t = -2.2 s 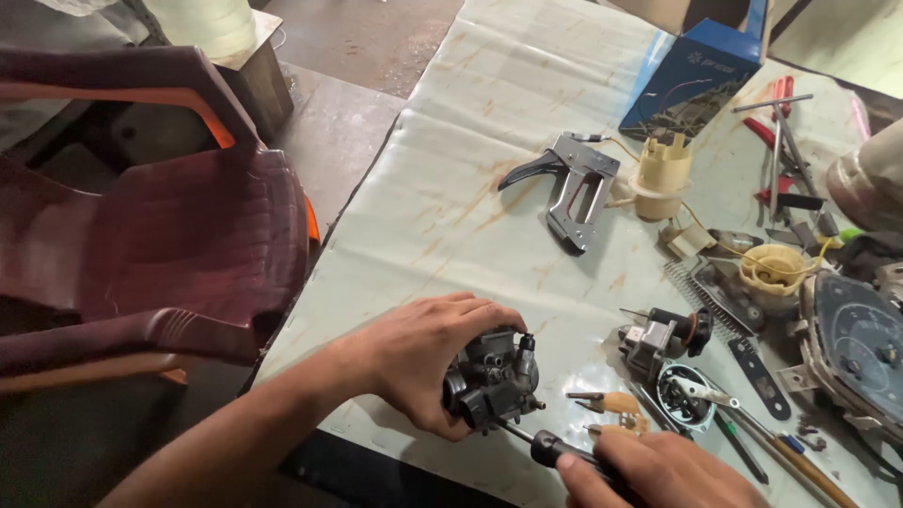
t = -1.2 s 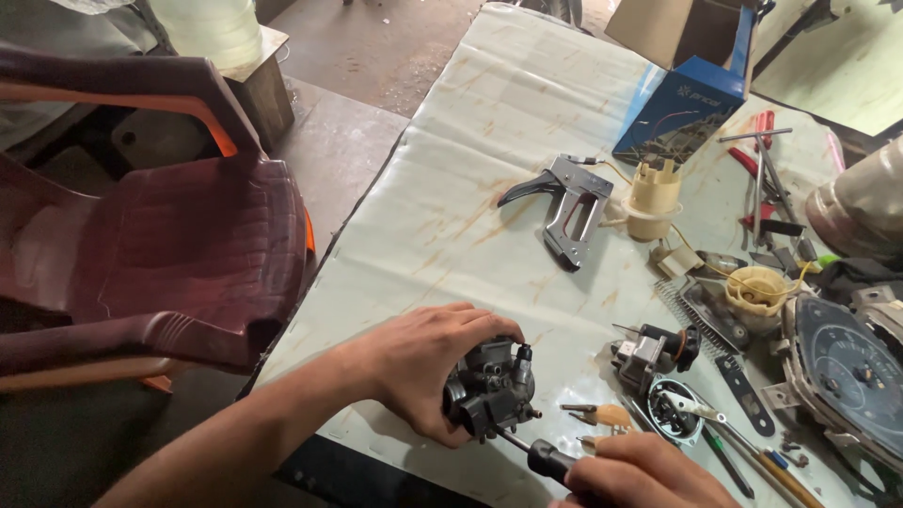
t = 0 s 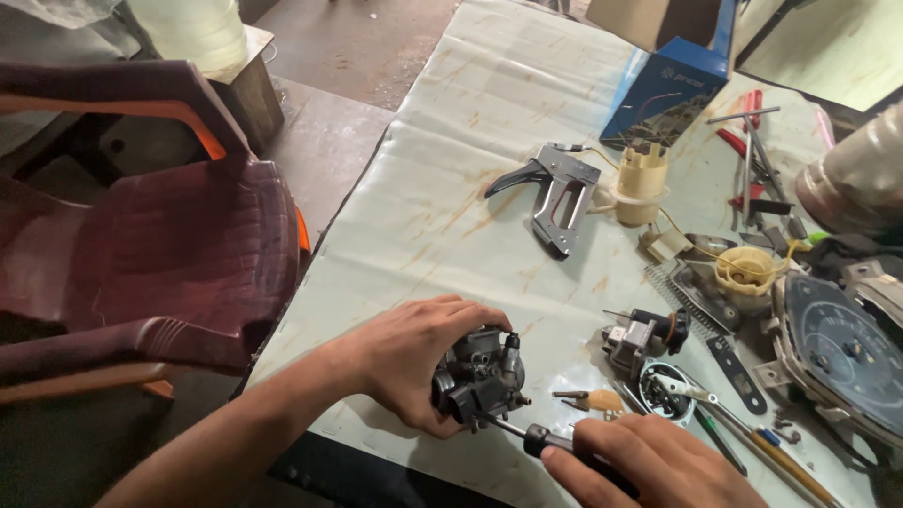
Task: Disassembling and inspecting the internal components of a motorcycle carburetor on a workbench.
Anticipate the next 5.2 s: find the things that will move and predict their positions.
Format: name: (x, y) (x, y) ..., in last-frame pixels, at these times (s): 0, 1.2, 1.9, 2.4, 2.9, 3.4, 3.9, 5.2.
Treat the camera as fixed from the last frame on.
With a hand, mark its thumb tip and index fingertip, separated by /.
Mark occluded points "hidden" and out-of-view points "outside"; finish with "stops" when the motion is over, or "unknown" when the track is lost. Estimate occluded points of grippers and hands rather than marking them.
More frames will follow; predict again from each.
grey metal carburetor body: (480, 377) (488, 372) (481, 375) (481, 380) (475, 372) (469, 370) (482, 364) (485, 352)
black-handled screwdriver: (547, 444) (520, 452) (530, 466) (530, 466) (530, 466) (530, 466) (530, 466) (529, 475)
small brass jet: hidden hidden hidden (537, 386) (555, 389) (565, 401) (575, 412) (565, 400)
left hand: (456, 422)/(505, 328) (480, 424)/(498, 316) (469, 429)/(492, 319) (467, 430)/(493, 319) (462, 418)/(488, 316) (468, 421)/(491, 312) (472, 411)/(500, 309) (474, 417)/(501, 293)
right hand: (584, 480)/(552, 447) (538, 484)/(535, 453) (496, 418)/(496, 411) (551, 391)/(550, 386) (581, 396)/(571, 391) (689, 367)/(686, 364) (600, 424)/(601, 395) (550, 500)/(553, 467)

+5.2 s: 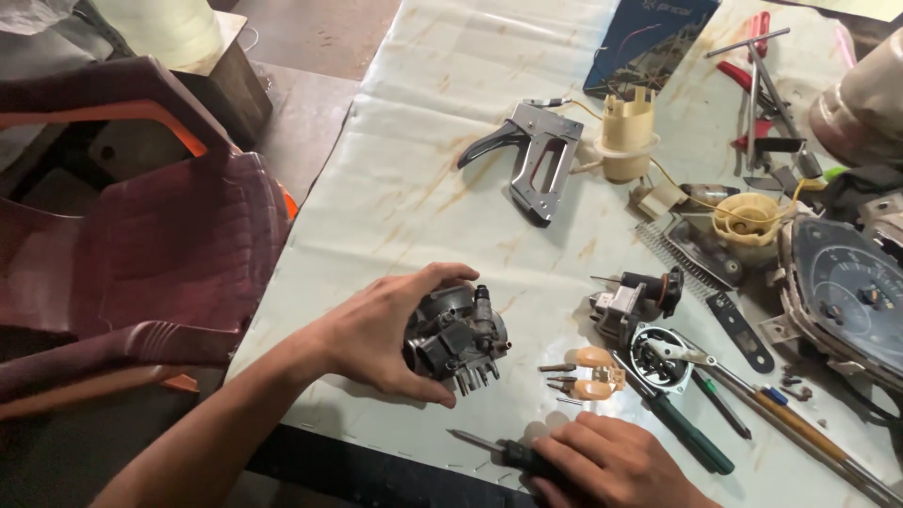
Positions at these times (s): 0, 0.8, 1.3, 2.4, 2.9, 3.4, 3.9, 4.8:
black-handled screwdriver: (516, 454) (515, 464) (514, 463) outside hidden hidden hidden hidden
metal float bowl: (615, 313) (615, 313) (615, 313) (602, 305) (545, 305) stops
left hand: (446, 403)/(472, 273) (432, 414)/(477, 291) (430, 422)/(478, 292) (422, 417)/(457, 278) (420, 412)/(462, 278) (419, 411)/(462, 277) (419, 417)/(459, 280) (390, 328)/(453, 242)
right hand: (541, 477)/(542, 445) (534, 489)/(539, 455) (533, 487)/(539, 451) (589, 335)/(618, 318) (563, 342)/(570, 320) (564, 386)/(563, 359) (544, 407)/(555, 386) (559, 396)/(566, 381)

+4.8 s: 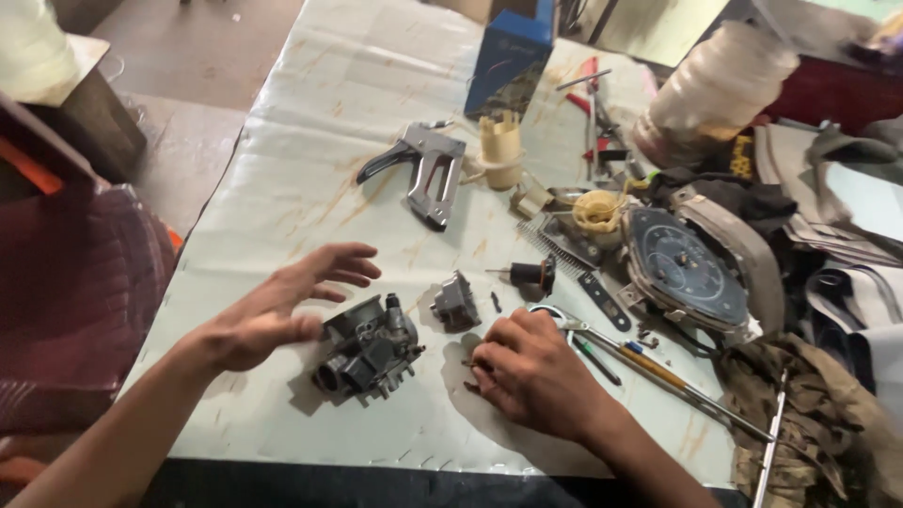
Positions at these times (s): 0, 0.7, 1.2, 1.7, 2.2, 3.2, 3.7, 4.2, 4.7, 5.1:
orange plastic float: (500, 349) (500, 349) (500, 349) (500, 349) (500, 349) (500, 349) (500, 349) (504, 345) (506, 336) (466, 286)
left hand: (320, 325)/(369, 251) (451, 320)/(455, 289) (431, 289)/(452, 279) (427, 283)/(448, 275) (424, 281)/(447, 272) (423, 283)/(447, 273) (425, 296)/(455, 287) stops
right hand: (478, 375)/(482, 361) (480, 309)/(485, 301) (491, 293)/(486, 276) (474, 386)/(492, 380) (484, 400)/(498, 389) (475, 398)/(472, 394) (467, 313)/(462, 294) (495, 372)/(503, 327) (517, 351)/(510, 315) (478, 314)/(484, 276)

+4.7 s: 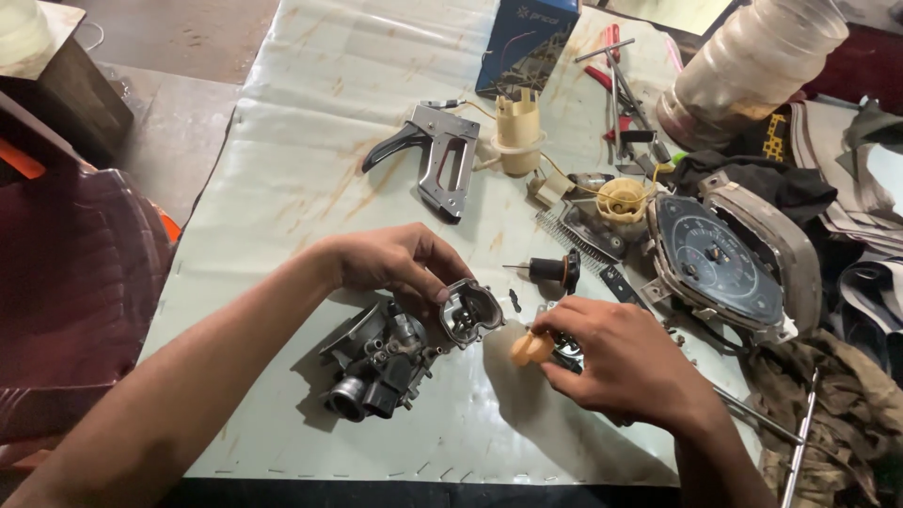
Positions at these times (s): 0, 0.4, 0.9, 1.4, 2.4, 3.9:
metal float bowl: (468, 312) (465, 319) (468, 315) (471, 313) (490, 292) (532, 288)
orange plastic float: (532, 349) (491, 296) (471, 316) (475, 312) (491, 292) (534, 287)
left hand: (443, 303)/(472, 292) (444, 300)/(478, 294) (449, 296)/(480, 292) (444, 295)/(477, 290) (461, 285)/(485, 271) (470, 270)/(485, 255)
right hand: (546, 368)/(538, 328) (504, 330)/(512, 289) (503, 325)/(495, 303) (536, 371)/(535, 364) (484, 340)/(513, 259) (560, 323)/(561, 263)

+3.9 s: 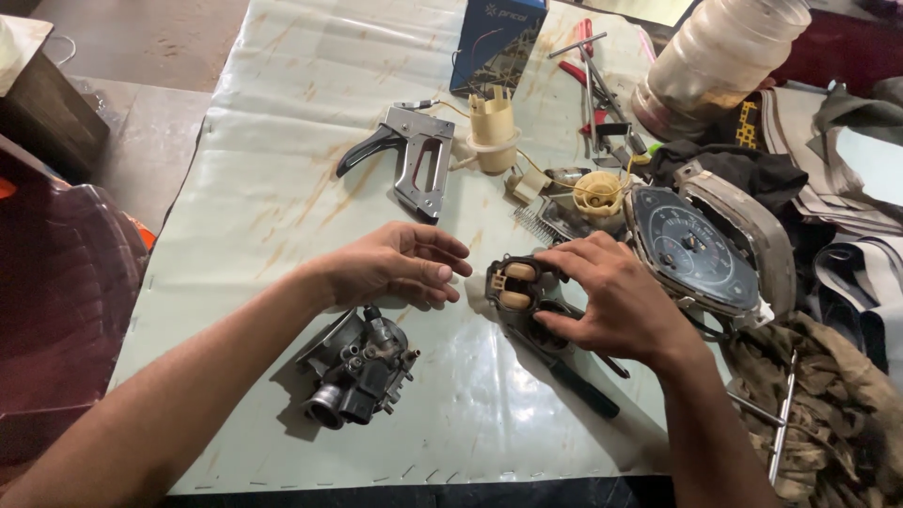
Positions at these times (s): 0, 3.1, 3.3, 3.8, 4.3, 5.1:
grey metal carburetor body: (357, 365) (357, 365) (393, 363) (391, 362) (407, 346) (403, 329)
black-handled screwdriver: hidden outside (532, 385) (495, 354) (508, 334) (478, 359)
metal float bowl: (515, 286) (536, 273) stops
orange plastic float: (515, 285) (536, 273) stops
left hand: (448, 272)/(464, 255) (383, 296)/(414, 261) (366, 377)/(432, 298) (377, 387)/(421, 314) (394, 383)/(436, 311) (401, 361)/(427, 249)
right hand: (541, 320)/(540, 260) outside (541, 379)/(506, 352) (497, 367)/(502, 335) (518, 345)/(522, 322) (476, 373)/(478, 339)

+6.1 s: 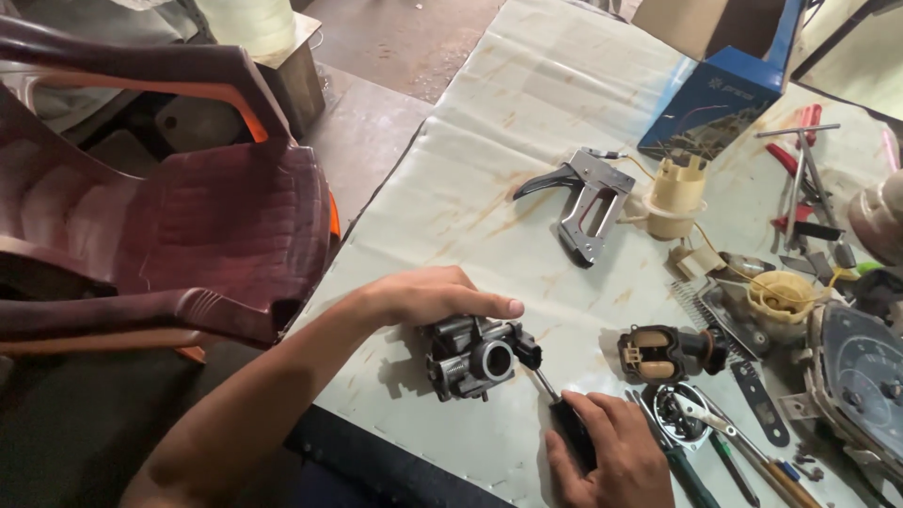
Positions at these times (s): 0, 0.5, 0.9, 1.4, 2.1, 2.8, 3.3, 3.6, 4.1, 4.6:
grey metal carburetor body: (477, 356) (508, 379) (511, 380) (487, 341) (496, 335) (493, 347) (499, 342) (501, 356) (520, 353) (519, 353)
black-handled screwdriver: (566, 418) (568, 430) (567, 440) (547, 434) (544, 438) (541, 440) (543, 442) (533, 455) stops
left hand: (516, 312)/(467, 345) (512, 350)/(472, 332) (504, 407)/(526, 336) (499, 315)/(485, 306) (508, 303)/(453, 314) (506, 316)/(473, 314) (498, 366)/(485, 304) (488, 383)/(468, 314) (491, 362)/(449, 321) (486, 390)/(508, 284)
right hand: (553, 439)/(571, 393) (549, 438)/(567, 393) (550, 445)/(560, 399) (544, 451)/(550, 412) (537, 450)/(546, 418) (537, 457)/(544, 420) (536, 456)/(544, 422) (528, 469)/(537, 436) stops

